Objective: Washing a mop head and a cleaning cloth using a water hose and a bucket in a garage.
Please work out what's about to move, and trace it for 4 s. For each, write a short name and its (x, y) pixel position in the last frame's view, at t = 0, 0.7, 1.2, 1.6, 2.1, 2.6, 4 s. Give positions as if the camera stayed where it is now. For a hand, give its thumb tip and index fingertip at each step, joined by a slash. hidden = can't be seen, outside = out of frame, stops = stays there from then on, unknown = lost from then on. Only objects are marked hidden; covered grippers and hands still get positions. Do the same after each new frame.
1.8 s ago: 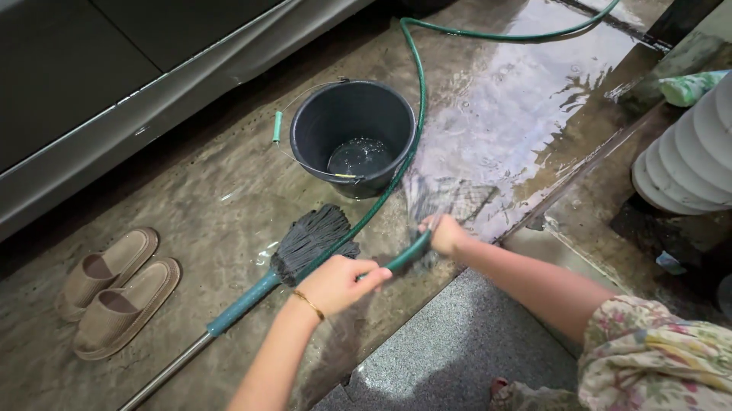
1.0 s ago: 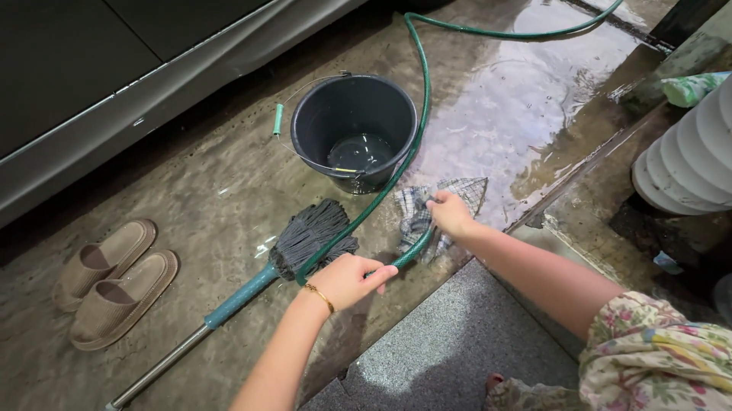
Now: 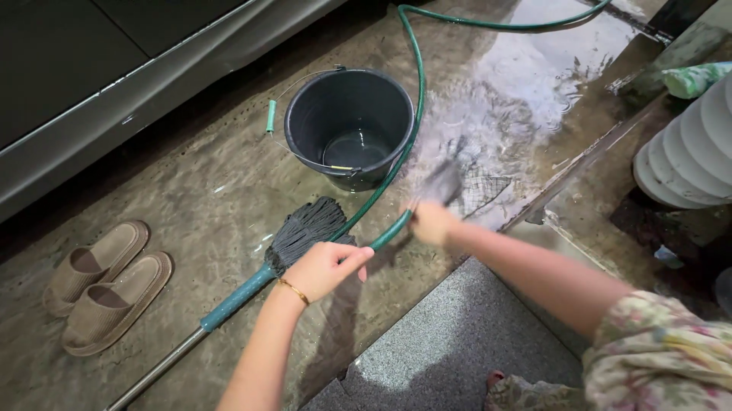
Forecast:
green garden hose: (407, 151) (395, 148) (393, 146) (395, 147) (398, 145) (396, 145) (388, 139)
checkered cleaning cloth: (455, 185) (443, 178) (443, 178) (450, 173) (489, 87) (423, 176) (415, 192)
left hand: (371, 254)/(361, 278) (379, 269)/(362, 295) (376, 266)/(362, 291) (380, 265)/(364, 292) (370, 256)/(361, 283) (376, 272)/(359, 301) (359, 254)/(345, 288)
right hand: (418, 217)/(404, 212) (411, 220)/(412, 216) (417, 203)/(416, 196) (435, 191)/(441, 198) (500, 65)/(551, 54) (395, 212)/(411, 201) (417, 139)/(415, 159)

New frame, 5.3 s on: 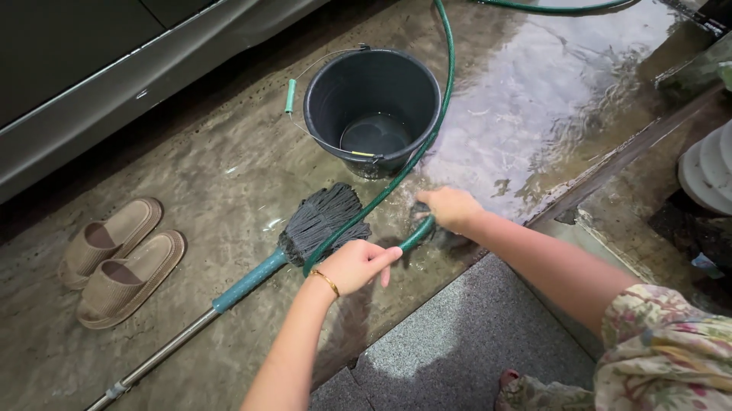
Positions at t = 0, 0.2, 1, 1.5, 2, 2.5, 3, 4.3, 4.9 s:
green garden hose: (433, 135) (436, 136) (435, 135) (431, 131) (413, 152) (414, 150) (425, 149) (426, 144) (425, 143)
checkered cleaning cloth: (437, 219) (445, 214) (439, 206) (439, 206) (439, 206) (439, 206) (439, 206) (456, 205) (430, 211)
left hand: (400, 254)/(382, 286) (401, 253)/(381, 284) (401, 255)/(381, 286) (405, 251)/(391, 280) (367, 223)/(374, 214) (346, 215)/(345, 199) (391, 218)/(398, 224) (404, 247)/(414, 226) (400, 246)/(412, 225)
right hand: (427, 215)/(420, 200) (423, 216)/(435, 207) (427, 235)/(419, 235) (424, 195)/(415, 209) (392, 216)/(383, 218) (358, 255)/(350, 262) (384, 227)/(370, 220) (430, 183)/(445, 171) (430, 206)/(427, 192)

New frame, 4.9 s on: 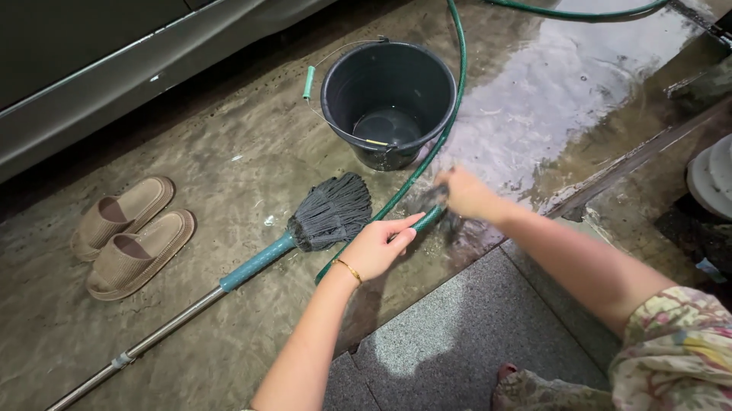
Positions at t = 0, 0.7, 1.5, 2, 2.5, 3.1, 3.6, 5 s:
green garden hose: (445, 135) (444, 137) (441, 134) (421, 134) (413, 147) (416, 154) (442, 134) (464, 130)
checkered cleaning cloth: (441, 203) (456, 193) (455, 175) (441, 180) (435, 194) (443, 191) (484, 161) (448, 181)
left hand: (415, 235)/(427, 215) (414, 237)/(427, 216) (416, 233)/(425, 217) (413, 230)/(417, 216) (410, 226)/(413, 213) (412, 230)/(416, 216) (407, 216)/(414, 198) (423, 220)/(429, 199)
right hand: (440, 199)/(437, 185) (444, 222)/(437, 224) (462, 186)/(458, 165) (418, 197)/(445, 163) (414, 211)/(420, 206) (413, 206)/(419, 186) (487, 107)/(503, 121) (426, 187)/(423, 178)

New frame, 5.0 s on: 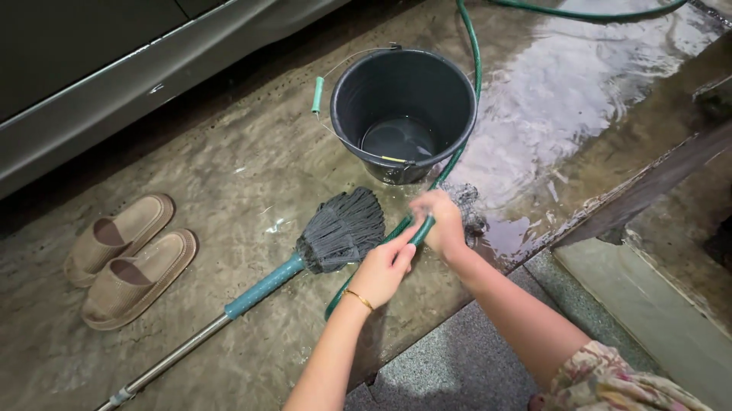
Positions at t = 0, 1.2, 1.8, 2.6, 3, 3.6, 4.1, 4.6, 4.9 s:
green garden hose: (455, 158) (413, 163) (423, 172) (408, 155) (406, 158) (404, 169) (409, 181) (416, 181) (406, 182)
grey string mop with teal handle: (341, 229) (341, 229) (341, 229) (291, 261) (312, 245) (321, 239) (315, 270) (317, 249) (314, 251)
left hand: (414, 250)/(420, 227) (347, 223)/(346, 204) (339, 203)/(350, 199) (311, 303)/(289, 235) (333, 257)/(332, 216) (369, 263)/(367, 217) (372, 270)/(364, 247) (377, 258)/(362, 222) (366, 261)/(352, 232)
right hand: (418, 211)/(415, 203) (345, 231)/(349, 233) (355, 228)/(351, 232) (339, 256)/(341, 258) (342, 224)/(340, 231) (356, 241)/(365, 244) (364, 263)/(370, 263) (373, 249)/(379, 246) (357, 259)/(363, 254)

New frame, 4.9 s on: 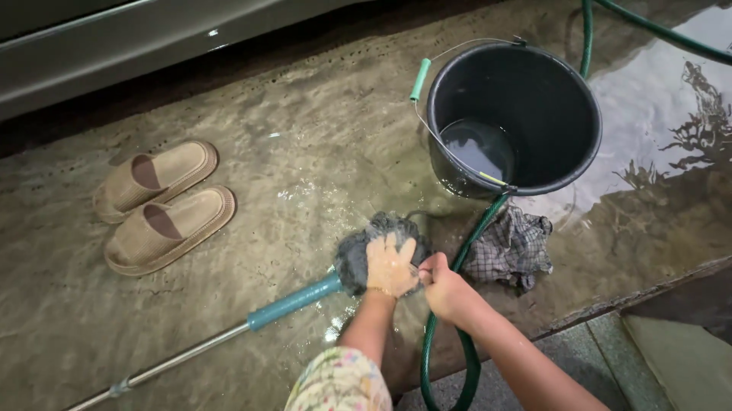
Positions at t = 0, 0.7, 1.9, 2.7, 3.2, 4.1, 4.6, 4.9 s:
green garden hose: (496, 205) (507, 191) (518, 196) (550, 199) (550, 197) (577, 213) (529, 205) (506, 210)
grey string mop with teal handle: (381, 253) (397, 266) (381, 266) stops
left hand: (420, 273)/(413, 239) (426, 315)/(431, 235) (516, 273)/(507, 277) (535, 304)/(537, 310) (518, 272)/(520, 278) (589, 292)/(577, 281) (444, 214)/(461, 222) (420, 178)/(428, 164)
right hand: (420, 273)/(426, 267) (435, 261)/(441, 253) (533, 218)/(528, 219) (624, 208)/(615, 192) (551, 208)/(545, 202) (679, 240)/(676, 246) (495, 230)/(500, 221) (416, 267)/(421, 262)

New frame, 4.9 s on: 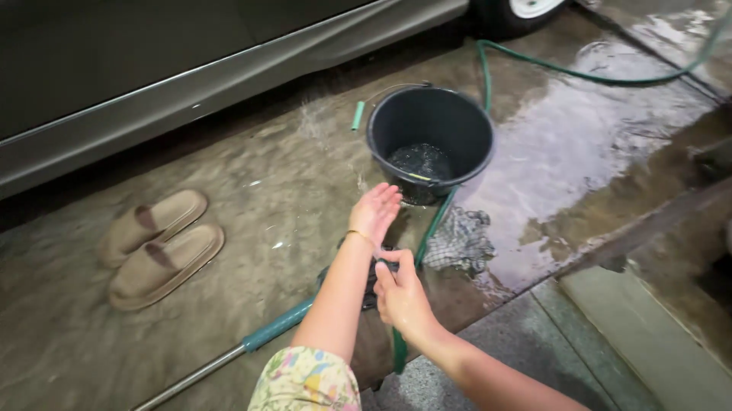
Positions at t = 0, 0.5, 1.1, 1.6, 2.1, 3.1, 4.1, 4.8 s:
green garden hose: (445, 205) (437, 198) (445, 201) (446, 191) (418, 234) (455, 183) (492, 204) (497, 179)
checkered cleaning cloth: (459, 239) (459, 239) (459, 239) (455, 241) (422, 214) (424, 231) (458, 249) (467, 238)
left hand: (380, 196)/(385, 183) (388, 227)/(399, 216) (423, 260)/(422, 277) (410, 251)/(418, 272) (399, 250)/(408, 280) (399, 253)/(397, 275) (467, 234)/(469, 238) (473, 234)/(483, 228)
right hand: (382, 264)/(386, 260) (410, 254)/(410, 254) (435, 227)/(424, 230) (425, 270)/(425, 259) (423, 208)/(418, 189) (423, 211)/(413, 211) (461, 242)/(454, 244) (484, 235)/(475, 235)

